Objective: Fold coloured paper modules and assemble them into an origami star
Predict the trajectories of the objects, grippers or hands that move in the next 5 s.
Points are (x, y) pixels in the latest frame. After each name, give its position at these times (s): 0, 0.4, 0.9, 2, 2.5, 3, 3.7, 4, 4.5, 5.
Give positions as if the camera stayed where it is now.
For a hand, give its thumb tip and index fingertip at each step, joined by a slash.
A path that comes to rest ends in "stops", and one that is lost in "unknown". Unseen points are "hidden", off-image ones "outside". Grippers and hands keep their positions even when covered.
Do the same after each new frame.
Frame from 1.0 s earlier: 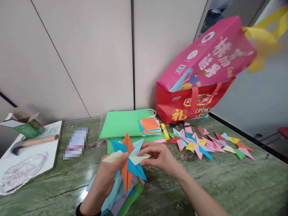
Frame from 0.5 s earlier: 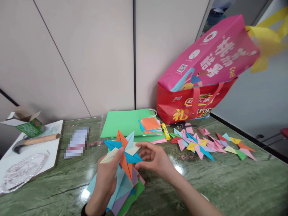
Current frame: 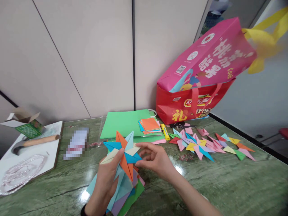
eight-pointed orange, blue and cream origami star: (124, 152) (123, 152) (124, 151) (121, 150) (133, 158) (138, 158) (139, 157) (139, 157) (132, 156) (130, 155)
left hand: (126, 149)/(126, 148) (127, 149)/(125, 148) (126, 150)/(126, 149) (124, 149)/(121, 152) (136, 157)/(133, 159) (138, 160)/(137, 155) (138, 159)/(136, 158) (139, 157)/(140, 153) (132, 153)/(132, 153) (131, 152)/(130, 153)
right hand: (135, 167)/(135, 146) (134, 166)/(134, 146) (133, 163)/(131, 151) (128, 181)/(126, 162) (138, 159)/(140, 144) (138, 160)/(137, 150) (139, 159)/(139, 149) (139, 158)/(138, 149) (142, 159)/(142, 160) (138, 159)/(141, 159)

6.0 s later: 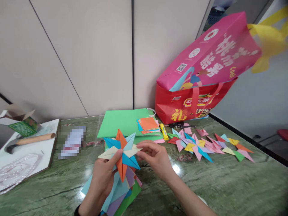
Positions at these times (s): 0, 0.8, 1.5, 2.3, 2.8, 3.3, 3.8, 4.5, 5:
eight-pointed orange, blue and cream origami star: (122, 151) (120, 150) (121, 148) (122, 148) (124, 147) (123, 146) (124, 146) (123, 146) (115, 145)
left hand: (124, 150)/(123, 150) (122, 149)/(121, 148) (123, 150)/(120, 149) (126, 153)/(121, 158) (129, 158)/(124, 153) (128, 158)/(120, 161) (129, 158)/(121, 160) (128, 156)/(124, 156) (121, 151)/(117, 152)
right hand: (137, 153)/(137, 149) (135, 160)/(133, 147) (132, 159)/(133, 155) (133, 158)/(134, 155) (134, 157)/(133, 153) (135, 155)/(134, 151) (135, 156)/(134, 152) (134, 156)/(133, 154) (135, 156)/(138, 155)

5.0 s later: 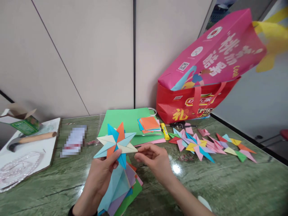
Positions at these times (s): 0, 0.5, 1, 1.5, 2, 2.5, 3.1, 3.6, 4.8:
eight-pointed orange, blue and cream origami star: (117, 144) (118, 145) (125, 148) (127, 149) (126, 150) (126, 154) (127, 156) (126, 157) (131, 166)
left hand: (122, 150)/(118, 151) (125, 152)/(118, 156) (131, 158)/(123, 161) (133, 161)/(129, 157) (129, 153)/(127, 151) (131, 158)/(129, 157) (130, 158)/(129, 157) (130, 159)/(129, 155) (136, 171)/(136, 161)
right hand: (136, 155)/(139, 154) (136, 153)/(139, 148) (133, 158)/(137, 155) (133, 158)/(137, 157) (131, 159)/(136, 152) (138, 165)/(140, 135) (138, 167)/(138, 142) (137, 168)/(138, 142) (135, 166)/(136, 145)

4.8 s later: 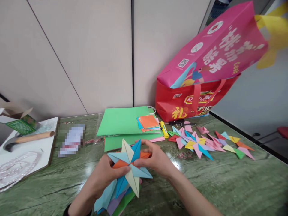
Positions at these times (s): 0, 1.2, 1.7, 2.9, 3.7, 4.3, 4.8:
eight-pointed orange, blue and cream origami star: (130, 165) (135, 147) (130, 152) (124, 147) (126, 153) (126, 153) (123, 151)
left hand: (135, 170)/(135, 160) (133, 152)/(136, 147) (128, 152)/(131, 156) (125, 148)/(125, 147) (129, 153)/(128, 152) (128, 154)/(126, 155) (126, 152)/(124, 148)
right hand: (134, 165)/(135, 144) (135, 151)/(134, 147) (141, 147)/(140, 140) (144, 140)/(142, 132) (142, 153)/(138, 143) (140, 156)/(136, 152) (136, 154)/(138, 136)

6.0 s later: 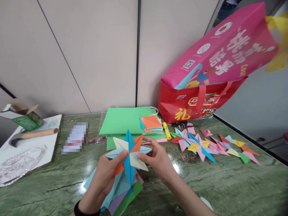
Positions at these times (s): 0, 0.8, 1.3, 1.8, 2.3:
eight-pointed orange, blue and cream origami star: (129, 154) (128, 154) (128, 153) (131, 154) (135, 152)
right hand: (136, 155)/(141, 139) (135, 158)/(133, 155) (135, 156)/(141, 139) (131, 164)/(132, 154) (136, 156)/(136, 147)

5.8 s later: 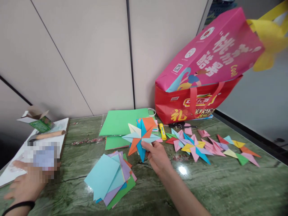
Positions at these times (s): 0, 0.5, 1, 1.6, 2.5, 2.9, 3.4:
eight-pointed orange, blue and cream origami star: (141, 139) (139, 141) (134, 146) (134, 147) (126, 158) (123, 156) (123, 158)
right hand: (142, 142)/(143, 137) (139, 145)/(141, 140) (134, 149)/(137, 143) (134, 149)/(137, 143) (127, 161)/(128, 151) (127, 166)/(126, 151) (125, 168)/(125, 156)

